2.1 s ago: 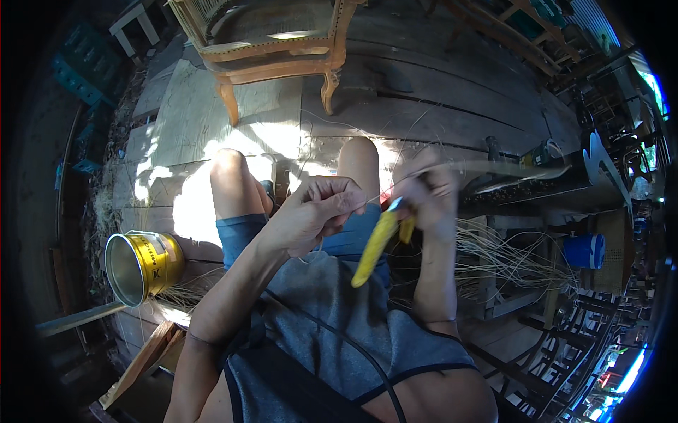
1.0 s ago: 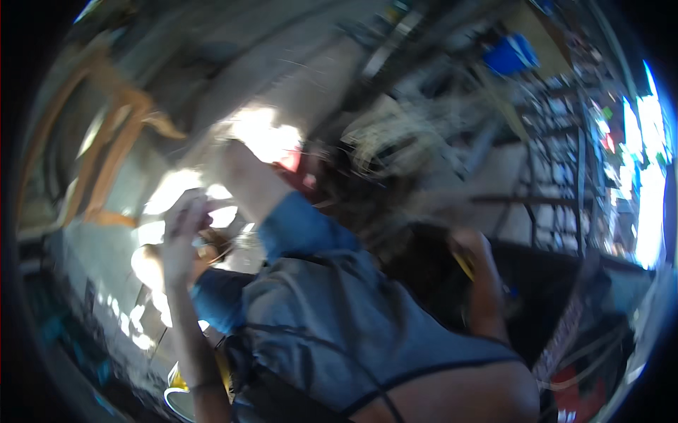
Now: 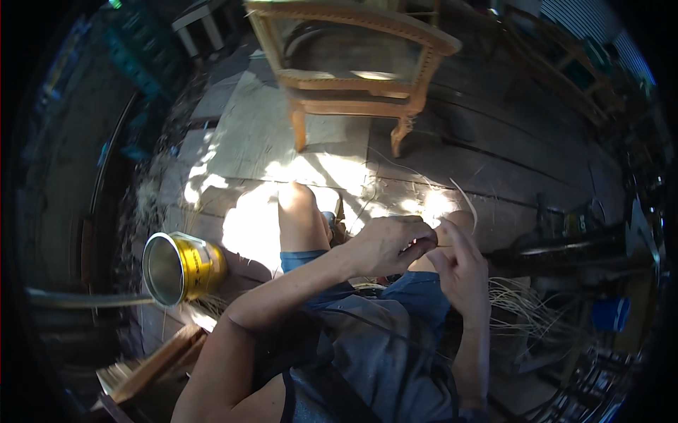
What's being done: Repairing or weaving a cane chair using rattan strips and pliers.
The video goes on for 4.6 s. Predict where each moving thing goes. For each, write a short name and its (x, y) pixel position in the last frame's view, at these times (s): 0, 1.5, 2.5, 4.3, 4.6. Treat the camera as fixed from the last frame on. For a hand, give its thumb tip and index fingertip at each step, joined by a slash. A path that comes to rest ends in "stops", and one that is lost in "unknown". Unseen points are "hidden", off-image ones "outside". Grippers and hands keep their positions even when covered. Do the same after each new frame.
long rattan strip: (462, 195) (342, 117) (436, 126) (387, 162) (377, 207)
left hand: (420, 247)/(427, 236) (249, 148)/(257, 141) (306, 106)/(299, 109) (264, 166)/(267, 172) (278, 207)/(271, 208)
right hand: (451, 246)/(456, 230) (508, 155)/(512, 132) (379, 123)/(379, 103) (662, 214)/(662, 204) (577, 186)/(586, 166)

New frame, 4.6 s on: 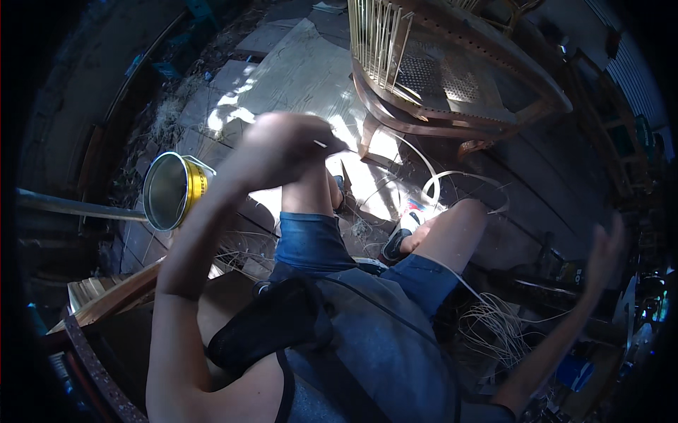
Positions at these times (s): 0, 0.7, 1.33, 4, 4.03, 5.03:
long rattan strip: (435, 182) (511, 224) (425, 134) (397, 84) (396, 84) (386, 95)
left hand: (333, 149)/(322, 149) (235, 133)/(240, 128) (235, 108)/(238, 108) (383, 111)/(385, 119) (380, 114)/(383, 121) outside
right hand: (599, 235)/(611, 221) (593, 219)/(598, 214) (533, 189)/(532, 190) (525, 37)/(517, 38) (525, 38)/(517, 37) (507, 31)/(496, 36)

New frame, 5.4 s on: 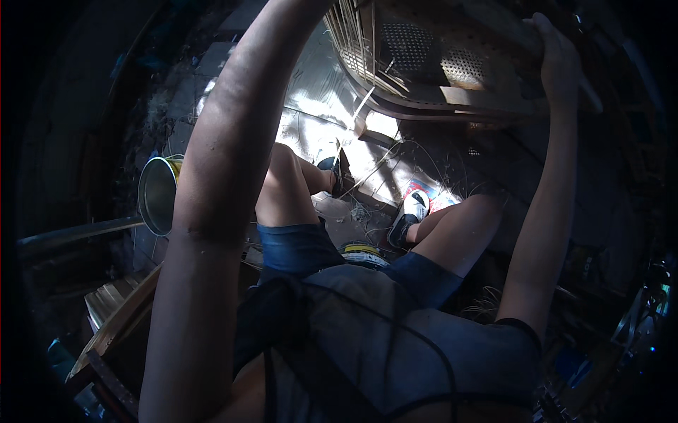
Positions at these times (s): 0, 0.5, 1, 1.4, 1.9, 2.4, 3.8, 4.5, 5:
wooden cane armchair: (445, 55) (457, 146) (445, 198) (438, 212) (438, 212) (438, 212) (438, 212) (438, 42) (442, 21)
long rattan strip: (363, 104) (363, 104) (379, 199) (446, 187) (458, 227) hidden (419, 305) (370, 44) (379, 25)
left hand: outside (438, 234)/(427, 229) (406, 311)/(419, 308) (419, 269)/(422, 239) (454, 254)/(468, 246) (444, 307)/(475, 309) (345, 298)/(340, 295) (382, 48)/(396, 53) (379, 6)/(387, 22)
right hand: (544, 26)/(529, 17) (559, 276)/(565, 261) (387, 162)/(392, 160) (509, 151)/(498, 144) (446, 234)/(456, 221) (437, 349)/(432, 336) (421, 262)/(416, 252) (427, 7)/(413, 6) outside

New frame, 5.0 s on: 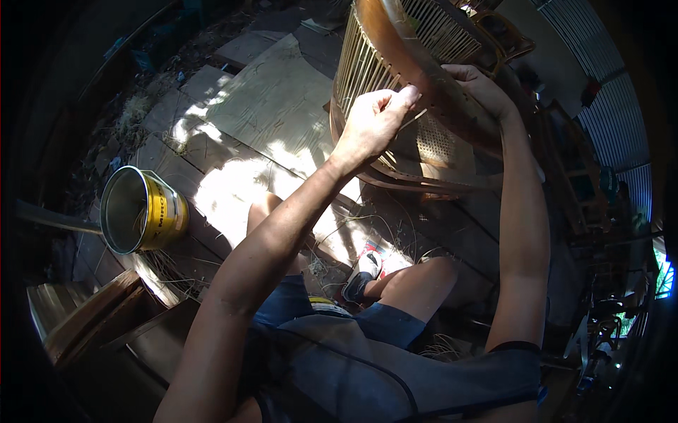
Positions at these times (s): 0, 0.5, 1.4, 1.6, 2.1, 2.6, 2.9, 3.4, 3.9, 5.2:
long rattan strip: (413, 116) (414, 108) (413, 110) (421, 100) (417, 116) (426, 102) (409, 103) (430, 105) (429, 81) (431, 88)
left hand: (412, 100)/(412, 113) (399, 112)/(403, 104) (398, 124)/(400, 117) (414, 117)/(411, 108) (416, 104)/(414, 99) (403, 96)/(402, 93) (355, 158)/(357, 155) (339, 150)/(348, 148) (426, 87)/(422, 77) (428, 78)/(434, 80)
right hand: (442, 83)/(428, 80) (424, 108)/(417, 97) (432, 84)/(430, 86) (440, 76)/(435, 79) (442, 77)/(439, 80) (441, 129)/(438, 123) (406, 117)/(407, 111) (436, 124)/(441, 114) (437, 82)/(444, 85) (441, 79)/(448, 81)

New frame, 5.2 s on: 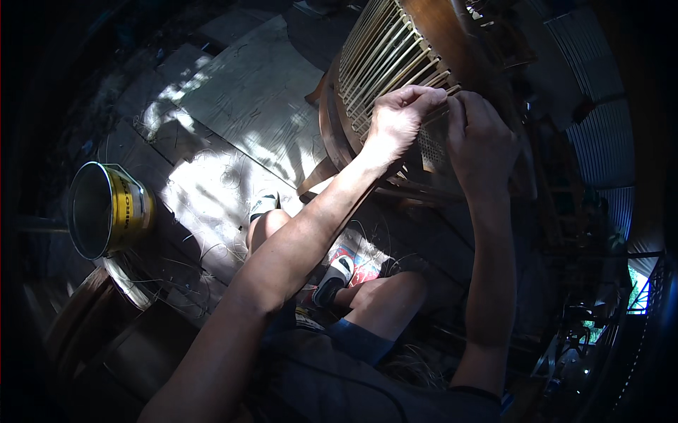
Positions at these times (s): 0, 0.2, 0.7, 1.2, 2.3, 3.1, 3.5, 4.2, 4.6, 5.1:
long rattan strip: (440, 108) (442, 107) (441, 113) (417, 128) (371, 141) (373, 162) (447, 131) (443, 111) (418, 122) (412, 130)
left hand: (437, 95)/(443, 97) (435, 94)/(441, 97) (442, 89)/(438, 83) (445, 81)/(449, 71) (467, 85)/(493, 74) (471, 92)/(499, 72) (464, 84)/(480, 49) (353, 162)/(354, 157) (351, 155)/(356, 154) (363, 157)/(364, 168)
right hand: (454, 101)/(462, 104) (451, 101)/(462, 105) (473, 90)/(499, 57) (469, 93)/(493, 62) (357, 160)/(350, 158) (373, 180)/(361, 172) (492, 113)/(501, 119) (503, 82)/(503, 89) stops

